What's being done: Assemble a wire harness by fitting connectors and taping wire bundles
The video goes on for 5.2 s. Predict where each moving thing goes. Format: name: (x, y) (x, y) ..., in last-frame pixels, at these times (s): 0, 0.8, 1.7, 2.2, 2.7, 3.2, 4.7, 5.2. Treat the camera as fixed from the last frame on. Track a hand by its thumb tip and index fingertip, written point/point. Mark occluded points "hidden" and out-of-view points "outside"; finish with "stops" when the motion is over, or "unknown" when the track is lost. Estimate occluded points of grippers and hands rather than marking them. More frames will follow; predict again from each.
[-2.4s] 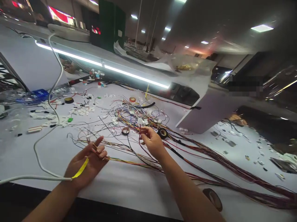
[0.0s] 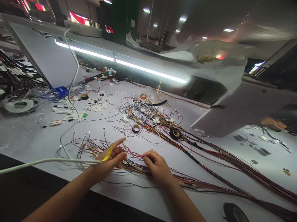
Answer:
multicolored wire bundle with white connector: (137, 168) (130, 166) (129, 165) (129, 163) (130, 164) (130, 165) (127, 171) hidden
left hand: (126, 153)/(126, 141) (126, 140)/(125, 138) (129, 145)/(129, 150) (128, 147)/(130, 150) (129, 149)/(130, 152) (129, 149)/(131, 152) (125, 160)/(119, 165) unknown
right hand: (144, 158)/(141, 159) (133, 160)/(131, 158) (133, 159)/(131, 161) (133, 156)/(132, 164) (134, 157)/(133, 164) (135, 159)/(134, 164) (129, 166)/(130, 167) outside/(243, 211)

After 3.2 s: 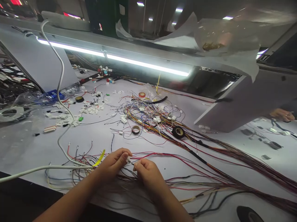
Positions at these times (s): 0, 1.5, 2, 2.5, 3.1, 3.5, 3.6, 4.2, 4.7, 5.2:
multicolored wire bundle with white connector: (130, 173) (126, 180) hidden hidden (138, 187) (140, 184) (138, 184) (131, 193) (136, 190) (144, 190)
black tape roll: (178, 132) (178, 132) (178, 132) (178, 131) (136, 166) (132, 156) (129, 157) (124, 179) (131, 173) (151, 162)
left hand: (128, 155)/(131, 157) (123, 168)/(117, 174) unknown
right hand: (135, 165)/(135, 171) (129, 174)/(131, 175) outside/(261, 218) (185, 137)/(182, 130) (147, 168)/(144, 172) (136, 160)/(133, 161) (131, 158)/(129, 155) (135, 178)/(125, 161) (140, 172)/(141, 153) (152, 165)/(152, 155)

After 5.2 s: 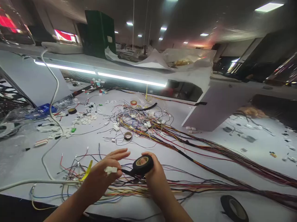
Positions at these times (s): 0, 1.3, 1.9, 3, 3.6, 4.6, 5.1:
multicolored wire bundle with white connector: (132, 185) (133, 185) (136, 190) (137, 188) (133, 189) (126, 178) (124, 177)
black tape roll: (142, 164) (149, 165) (130, 182) (147, 165) (144, 175) (179, 158) (179, 158)
left hand: (122, 170)/(123, 170) (130, 159)/(132, 163) (145, 161)/(145, 167) (142, 167)/(141, 167) (140, 169)/(137, 170) (103, 173)/(109, 171) (83, 150)/(90, 146)
right hand: (141, 165)/(141, 157) (145, 164)/(144, 157) (143, 184)/(139, 179) (148, 167)/(147, 158) (142, 171)/(142, 176) unknown

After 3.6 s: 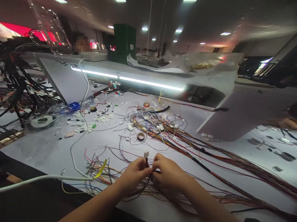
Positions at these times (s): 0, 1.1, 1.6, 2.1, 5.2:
multicolored wire bundle with white connector: (146, 187) (138, 176) (137, 174) (135, 175) (138, 170)
black tape roll: (155, 176) (194, 167) stops
left hand: (153, 169)/(150, 169) (118, 168)/(123, 167) (103, 143)/(108, 141) (86, 136)/(88, 132) unknown

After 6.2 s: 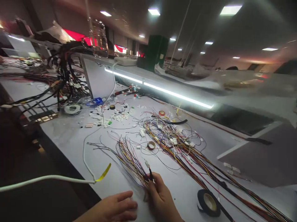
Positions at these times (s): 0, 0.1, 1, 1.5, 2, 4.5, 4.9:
multicolored wire bundle with white connector: (142, 176) (142, 178) (138, 182) (130, 180) (135, 179) (129, 179) (123, 181)
left hand: (130, 201)/(134, 195) (139, 186)/(142, 182) (73, 130)/(71, 128) (120, 220)/(128, 208) (109, 159)/(110, 158) (98, 142)/(89, 146) (90, 140)/(85, 148)
right hand: (150, 181)/(145, 177) (150, 185)/(146, 180) (152, 180)/(148, 180) (131, 203)/(124, 200) (133, 207)/(126, 195) unknown

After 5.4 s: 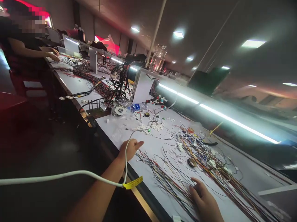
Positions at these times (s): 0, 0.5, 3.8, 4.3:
multicolored wire bundle with white connector: (174, 188) (174, 188) (175, 182) (165, 169)
right hand: (191, 188)/(191, 181) (191, 189)/(191, 181) (163, 156)/(160, 147) (170, 171)/(162, 156)

